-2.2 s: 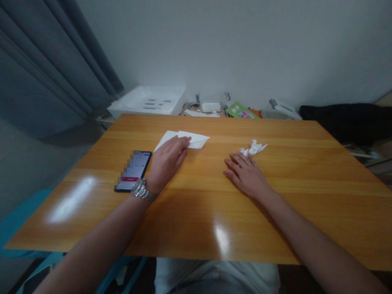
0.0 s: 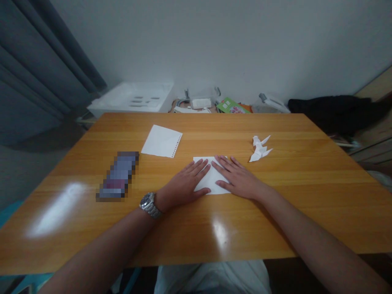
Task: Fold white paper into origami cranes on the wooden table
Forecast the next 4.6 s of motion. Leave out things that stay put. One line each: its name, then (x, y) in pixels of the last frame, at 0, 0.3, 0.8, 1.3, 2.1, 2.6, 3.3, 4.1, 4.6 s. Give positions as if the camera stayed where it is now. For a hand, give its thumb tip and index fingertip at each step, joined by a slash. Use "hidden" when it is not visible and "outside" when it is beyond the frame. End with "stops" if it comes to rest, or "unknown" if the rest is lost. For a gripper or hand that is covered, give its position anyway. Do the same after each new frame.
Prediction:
left hand: (210, 192)/(212, 167) (210, 191)/(210, 166) (209, 199)/(212, 171) (207, 192)/(212, 172) (207, 176)/(207, 170) (206, 173)/(204, 163) (206, 175)/(205, 166) (204, 169)/(205, 160) (203, 165)/(203, 157)
right hand: (217, 184)/(212, 163) (218, 186)/(212, 164) (222, 193)/(211, 173) (222, 191)/(214, 177) (223, 173)/(222, 173) (220, 170)/(221, 169) (218, 171)/(222, 167) (220, 169)/(223, 168) (222, 166)/(223, 166)

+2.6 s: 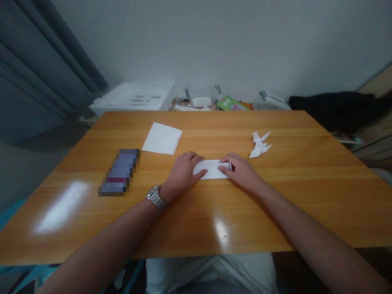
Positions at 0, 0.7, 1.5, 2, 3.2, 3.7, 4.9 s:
left hand: (206, 170)/(205, 160) (206, 171)/(205, 163) (204, 165)/(205, 157) stops
right hand: (220, 167)/(221, 166) (218, 168)/(222, 164) (220, 166)/(222, 165) (222, 163)/(223, 163) (223, 163)/(220, 159) stops

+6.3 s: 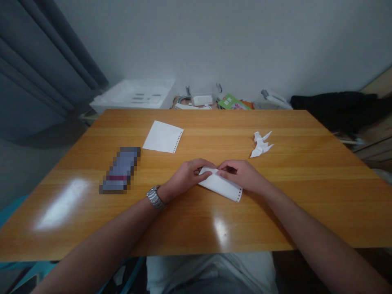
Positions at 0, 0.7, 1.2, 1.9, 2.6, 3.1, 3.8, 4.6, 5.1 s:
white perforated paper sheet: (220, 185) (222, 173) (222, 172) (221, 170) (215, 173) (216, 172) (216, 173) (217, 168) (219, 169)
left hand: (210, 173)/(215, 169) (208, 161)/(208, 161) (207, 159)/(207, 162) (200, 153)/(199, 144) (205, 157)/(203, 166) (207, 159)/(207, 165) (204, 157)/(204, 163) (211, 164)/(208, 167) (211, 165)/(206, 170)
right hand: (219, 173)/(218, 175) (222, 163)/(223, 168) (224, 161)/(224, 166) (225, 160)/(225, 165) (220, 165)/(221, 170) (221, 164)/(224, 170) (220, 165)/(223, 170) (223, 161)/(226, 166) (224, 161)/(226, 166)

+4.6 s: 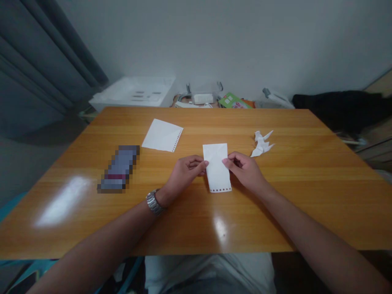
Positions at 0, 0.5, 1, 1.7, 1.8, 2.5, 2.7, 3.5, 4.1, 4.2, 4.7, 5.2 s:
white perforated paper sheet: (217, 167) (219, 168) (220, 165) (220, 165) (221, 163) (221, 163) (221, 161) (223, 158) (225, 156) (225, 156) (220, 162) (219, 162)
left hand: (211, 163)/(208, 166) (211, 164)/(206, 169) (213, 167)/(210, 168) (214, 167)/(208, 171) (214, 168)/(211, 170) (215, 170)/(210, 175) (214, 168)/(210, 174) (215, 170)/(212, 176) (217, 173)/(215, 180) (215, 169)/(216, 179) (212, 164)/(210, 172) (211, 162)/(210, 169)
right hand: (224, 160)/(226, 166) (224, 160)/(226, 165) (226, 158)/(229, 164) (226, 158)/(228, 164) (227, 156)/(230, 163) (228, 156)/(231, 162) (229, 156)/(231, 162) (231, 153)/(233, 160) (233, 151)/(235, 158) (233, 151)/(235, 158) (228, 156)/(230, 162) (227, 157)/(230, 163)

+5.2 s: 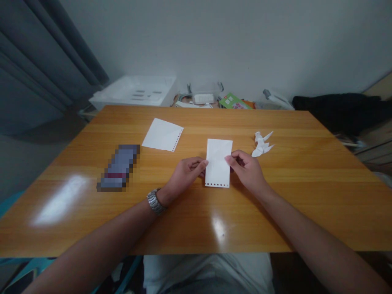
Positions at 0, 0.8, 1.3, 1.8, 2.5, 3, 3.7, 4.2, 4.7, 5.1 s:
white perforated paper sheet: (219, 163) (216, 164) (216, 170) (215, 170) (214, 168) stops
left hand: (210, 162)/(209, 169) (204, 161)/(202, 151) (211, 182)/(209, 159) (212, 188)/(209, 158) (208, 175)/(207, 155) (209, 185)/(207, 155) (209, 192)/(210, 164) (209, 188)/(210, 170) (209, 184)/(211, 170) (207, 181)/(212, 167)
right hand: (226, 158)/(229, 163) (223, 163)/(222, 160) (222, 165)/(221, 157) (218, 179)/(213, 161) (217, 179)/(213, 161) (217, 179)/(213, 162) (216, 180)/(212, 162) (215, 179)/(212, 162) (220, 195)/(211, 175) (218, 181)/(216, 179)

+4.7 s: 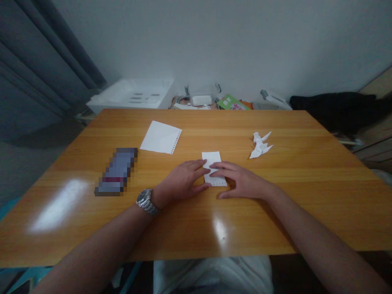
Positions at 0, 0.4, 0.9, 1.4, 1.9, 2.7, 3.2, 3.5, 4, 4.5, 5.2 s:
left hand: (209, 186)/(211, 171) (207, 183)/(211, 169) (206, 174)/(207, 174) (207, 170)/(203, 168) (208, 172)/(204, 172) (208, 168)/(203, 157) (205, 170)/(204, 161) (205, 172)/(204, 163) (206, 170)/(205, 165) (206, 166)/(205, 161) (208, 166)/(207, 162)
right hand: (220, 198)/(211, 177) (218, 183)/(216, 180) (220, 173)/(217, 173) (220, 167)/(219, 167) (219, 163)/(219, 165) (216, 168)/(214, 159) (214, 170)/(218, 164) (215, 170)/(218, 166) (213, 171)/(216, 167) (215, 169)/(214, 165) (218, 167)/(216, 164)

